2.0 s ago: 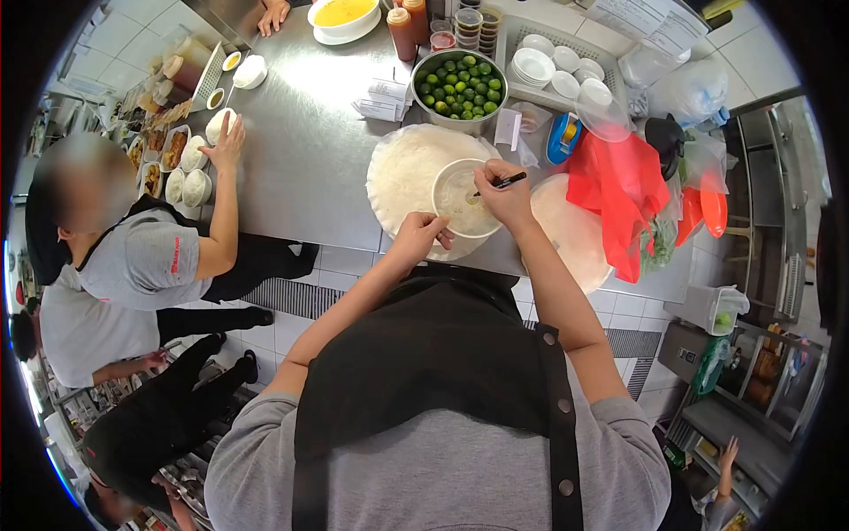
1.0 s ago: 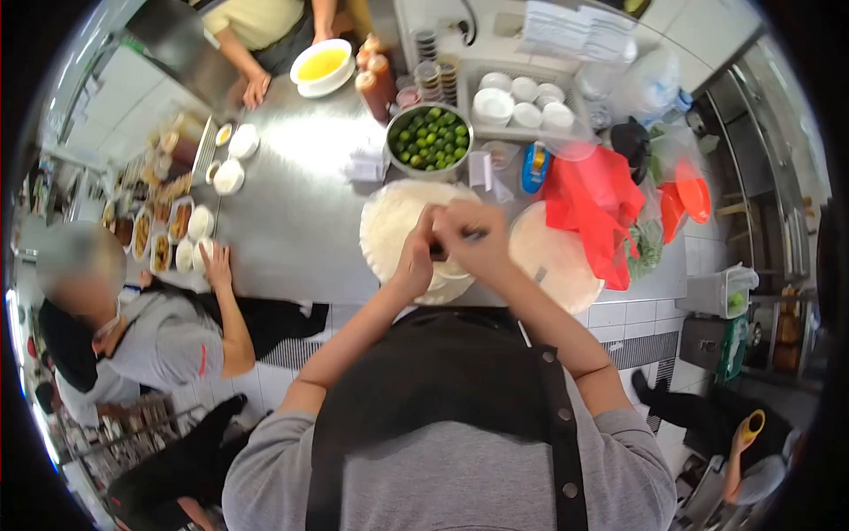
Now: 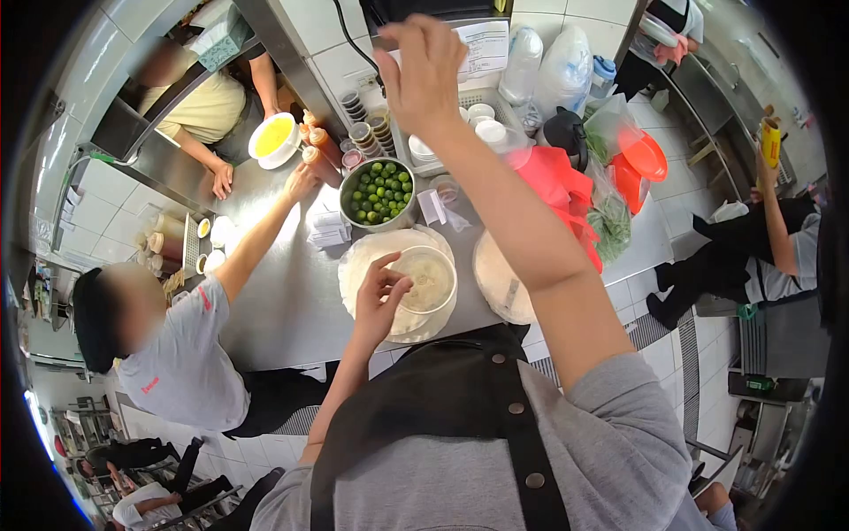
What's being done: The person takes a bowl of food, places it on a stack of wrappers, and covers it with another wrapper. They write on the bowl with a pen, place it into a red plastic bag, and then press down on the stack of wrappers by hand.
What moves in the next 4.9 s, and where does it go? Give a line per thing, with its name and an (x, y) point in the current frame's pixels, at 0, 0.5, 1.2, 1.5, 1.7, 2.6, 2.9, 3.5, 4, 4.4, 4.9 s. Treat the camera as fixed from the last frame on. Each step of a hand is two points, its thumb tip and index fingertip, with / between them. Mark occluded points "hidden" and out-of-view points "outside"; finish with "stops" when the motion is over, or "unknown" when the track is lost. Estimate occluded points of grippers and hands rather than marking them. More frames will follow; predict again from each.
white lidded bowl of food: (423, 280) (423, 280) (424, 281) (497, 258) (633, 210) (536, 216) (554, 197) (554, 195) (544, 217) (533, 223) (527, 221)
red plastic bag: (560, 196) (560, 196) (560, 196) (560, 196) (560, 196) (526, 186) (511, 195) (514, 190) (521, 178) (521, 183) (517, 200)
left hand: (408, 282)/(399, 257) (401, 276)/(391, 257) (398, 297)/(398, 292) (456, 256)/(463, 252) (565, 257)/(575, 240) (506, 257)/(506, 245) (504, 250)/(503, 238) (538, 258)/(534, 251) (540, 253)/(539, 249) (543, 262)/(542, 253) (546, 270)/(536, 257)
right hand: (385, 57)/(393, 31) (515, 76)/(496, 73) (447, 273)/(455, 272) (539, 257)/(527, 245) (668, 217)/(651, 203) (559, 197)/(534, 202) (579, 182)/(560, 186) (581, 173)/(552, 171) (557, 190)/(537, 197) (532, 200)/(529, 208) (542, 175)/(536, 154)

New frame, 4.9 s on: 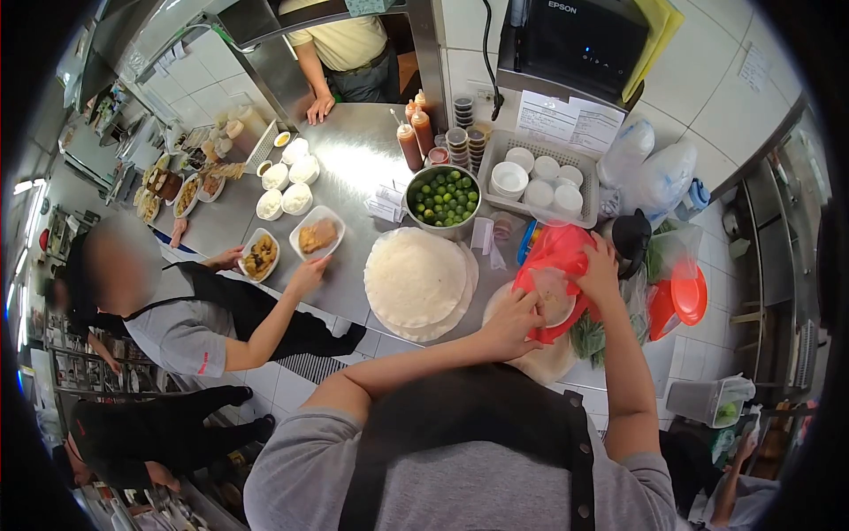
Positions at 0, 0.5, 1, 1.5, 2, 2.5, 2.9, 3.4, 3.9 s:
red plastic bag: (556, 272) (565, 272) (559, 297) (538, 312) (544, 320) (542, 320) stops
left hand: (541, 346)/(539, 331) (558, 332)/(551, 309) (496, 283)/(490, 260) (509, 328)/(506, 301) (518, 336)/(522, 314) (509, 321)/(514, 303) (507, 334)/(513, 314) (526, 350)/(532, 315) (520, 337)/(526, 308)
right hand: (589, 263)/(593, 243) (613, 221)/(606, 214) (657, 286)/(650, 258) (521, 357)/(518, 349) (525, 335)/(526, 311) (527, 332)/(538, 316) (515, 331)/(522, 319) (509, 332)/(516, 319) (531, 320)/(532, 311)

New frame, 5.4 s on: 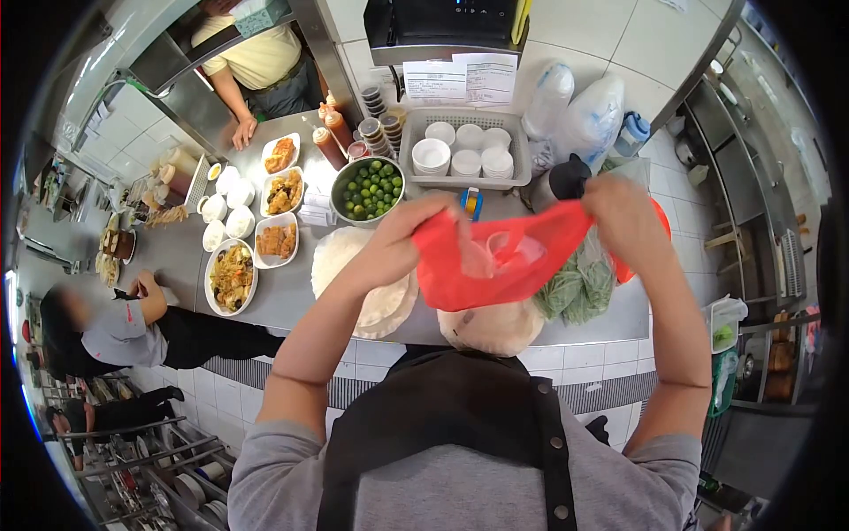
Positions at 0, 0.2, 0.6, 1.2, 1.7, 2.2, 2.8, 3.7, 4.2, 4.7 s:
red plastic bag: (500, 256) (517, 225) (526, 225) (513, 229) (506, 230) (514, 231) (520, 234) (524, 240) stops
left hand: (452, 222)/(457, 232) (485, 205)/(507, 198) (512, 229)/(539, 219) (456, 282)/(434, 257) (467, 293)/(443, 282) (471, 307)/(450, 270) (479, 310)/(448, 272) (468, 298)/(443, 278) (472, 297)/(450, 290) (476, 300)/(466, 279)
right hand: (600, 209)/(599, 213) (603, 150)/(599, 152) (602, 162)/(597, 161) (549, 219)/(544, 203) (543, 213)/(534, 203) (546, 196)/(537, 194) (545, 199)/(534, 190) (536, 211)/(524, 204) (547, 211)/(536, 203) (553, 181)/(545, 183)

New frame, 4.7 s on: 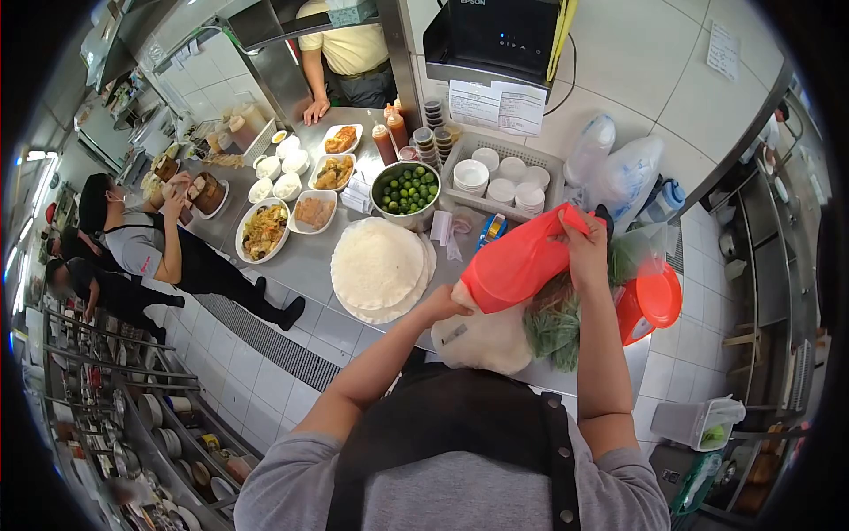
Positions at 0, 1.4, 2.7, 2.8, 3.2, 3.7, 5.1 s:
red plastic bag: (524, 260) (531, 255) (512, 247) (513, 244) (520, 248) (521, 244) (512, 265)
plastic-covered stack of wrappers: (482, 329) (489, 330) (469, 341) stops
left hand: (472, 315)/(469, 295) (474, 341)/(461, 308) (447, 356)/(413, 330) (445, 348)/(405, 314) (491, 301)/(455, 253) (484, 274)/(461, 232) (472, 277)/(465, 246)
right hand: (562, 214)/(554, 214) (561, 211)/(552, 210) (524, 226)/(515, 211) (544, 237)/(538, 223) (547, 277)/(561, 258) (571, 255)/(572, 249) (484, 224)/(502, 223)

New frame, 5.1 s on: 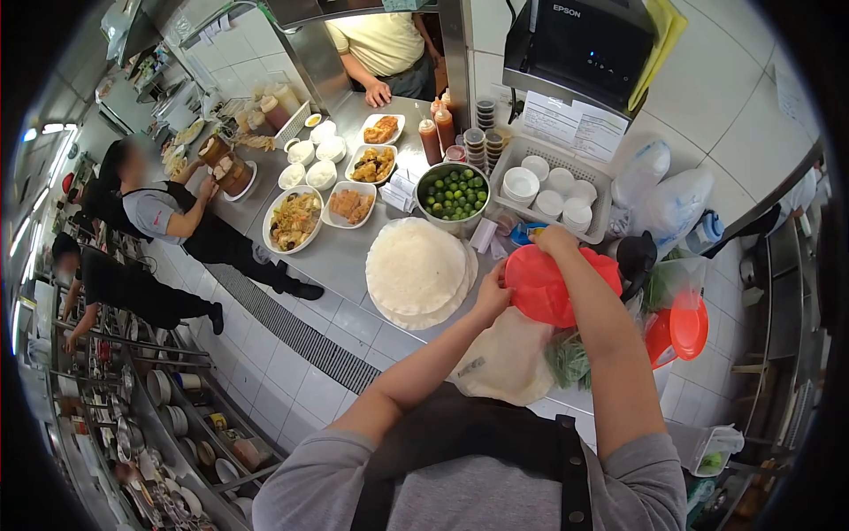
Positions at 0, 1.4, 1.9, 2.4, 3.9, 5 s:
red plastic bag: (554, 283) (556, 281) (556, 286) (554, 286) (571, 287) (570, 279)
left hand: (515, 292)/(510, 259) (542, 277)/(550, 234) (543, 289)/(560, 242) (538, 279)/(553, 241) (579, 261)/(570, 219) (531, 285)/(532, 240)
right hand: (531, 238)/(547, 237) (563, 249)/(562, 241) (566, 255)/(567, 252) (557, 263)/(558, 257) (603, 314)/(602, 293) (570, 298)/(562, 280)

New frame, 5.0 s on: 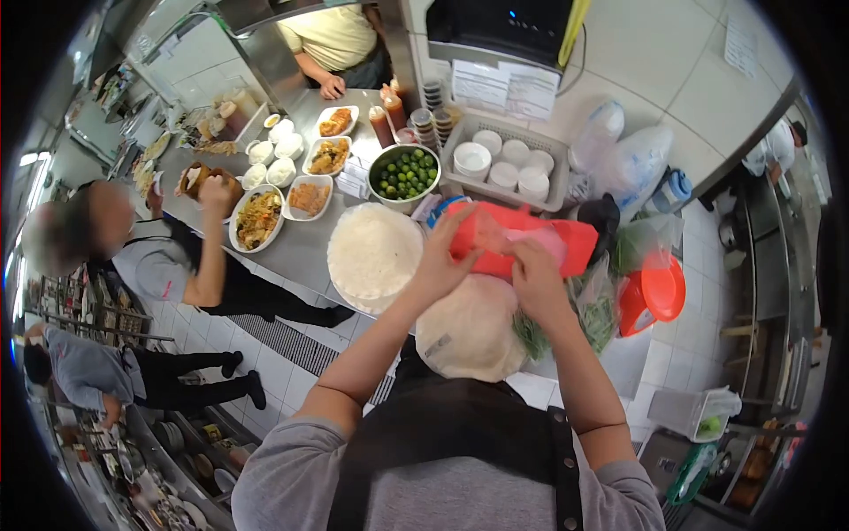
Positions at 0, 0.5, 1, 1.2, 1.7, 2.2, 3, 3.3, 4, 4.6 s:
left hand: (479, 252)/(473, 206) (430, 235)/(405, 189) (328, 74)/(281, 51) (332, 101)/(278, 68) (246, 59)/(222, 48) (169, 108)/(154, 88) (123, 396)/(91, 405) (116, 400)/(88, 411) (111, 419)/(88, 426) (348, 312)/(358, 288)
right hand: (523, 262)/(513, 245) (512, 263)/(522, 240) (443, 352)/(438, 342) (435, 348)/(434, 333) (425, 356)/(433, 332) (418, 358)/(428, 333) (405, 359)/(411, 337) (408, 360)/(413, 338) (406, 359)/(411, 340) (437, 337)/(446, 318)

